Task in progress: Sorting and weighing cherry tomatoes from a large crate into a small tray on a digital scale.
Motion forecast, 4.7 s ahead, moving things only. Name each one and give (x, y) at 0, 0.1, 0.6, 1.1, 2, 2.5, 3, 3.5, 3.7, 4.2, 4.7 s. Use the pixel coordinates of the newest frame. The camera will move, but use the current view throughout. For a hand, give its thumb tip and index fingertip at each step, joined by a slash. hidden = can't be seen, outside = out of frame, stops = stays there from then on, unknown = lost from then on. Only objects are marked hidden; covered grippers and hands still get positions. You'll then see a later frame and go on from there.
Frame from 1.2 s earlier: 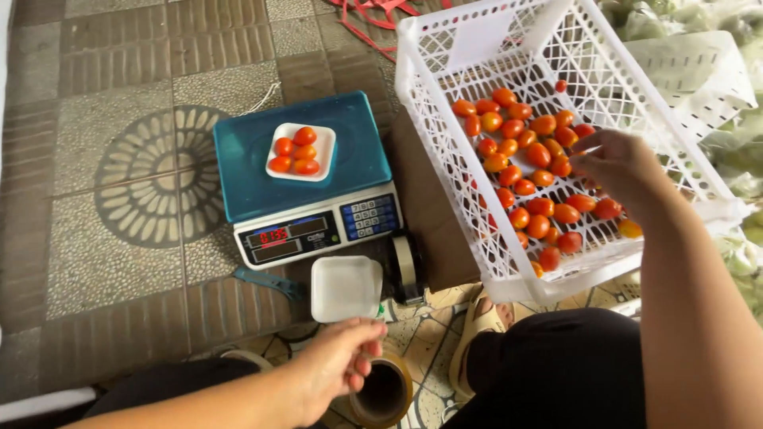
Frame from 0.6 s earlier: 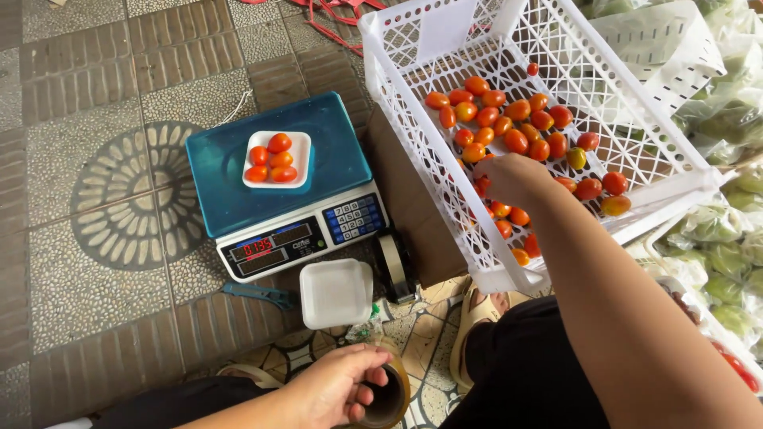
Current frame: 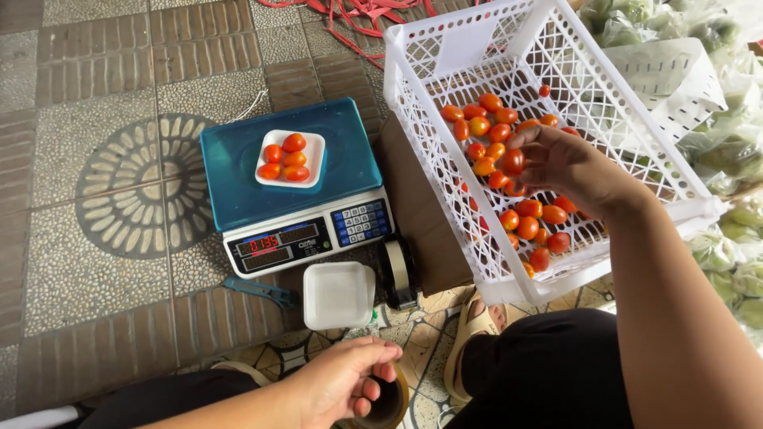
red cherry tomato: (513, 161) (492, 175) (392, 286) (378, 290) (373, 293) (369, 291) (370, 289) (371, 279) (363, 281) (370, 280) (379, 276)
left hand: (395, 349)/(398, 354) (394, 334)/(400, 346) (367, 282)/(406, 301) (366, 278)/(398, 302) (361, 280)/(394, 302) (359, 277)/(388, 304) (363, 281)/(380, 294) (371, 286)/(365, 280) (376, 291)/(361, 282) (356, 281)/(356, 270) (348, 273)/(356, 274)
right hand: (525, 178)/(509, 151) (513, 189)/(490, 163) (409, 285)/(375, 281) (396, 288)/(365, 278) (386, 285)/(358, 278) (376, 287)/(354, 278) (365, 313)/(351, 288) (371, 303)/(358, 266) (371, 306)/(357, 279) (386, 289)/(362, 273) (385, 295)/(367, 276)

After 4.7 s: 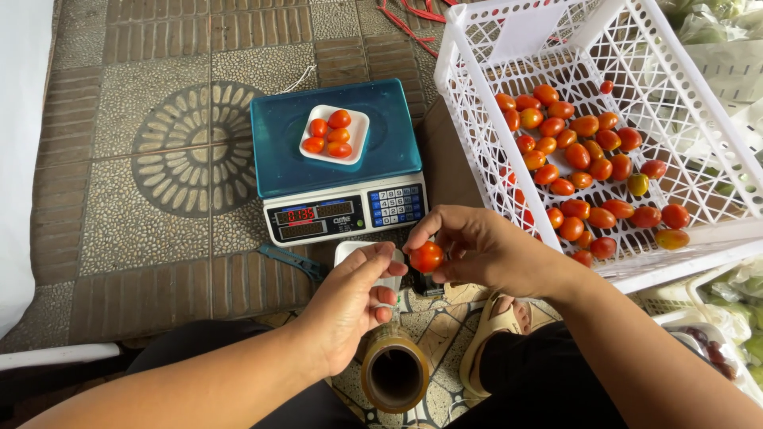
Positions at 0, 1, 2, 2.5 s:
oblong orange-red cherry tomato: (618, 209) (618, 209) (514, 186) (432, 244)
left hand: (390, 251)/(396, 254) (392, 271)/(402, 273) (404, 269)/(416, 279) (403, 245)/(445, 257)
right hand: (427, 276)/(412, 255) (626, 214)/(612, 192) (539, 187)/(498, 169) (434, 262)/(428, 230)

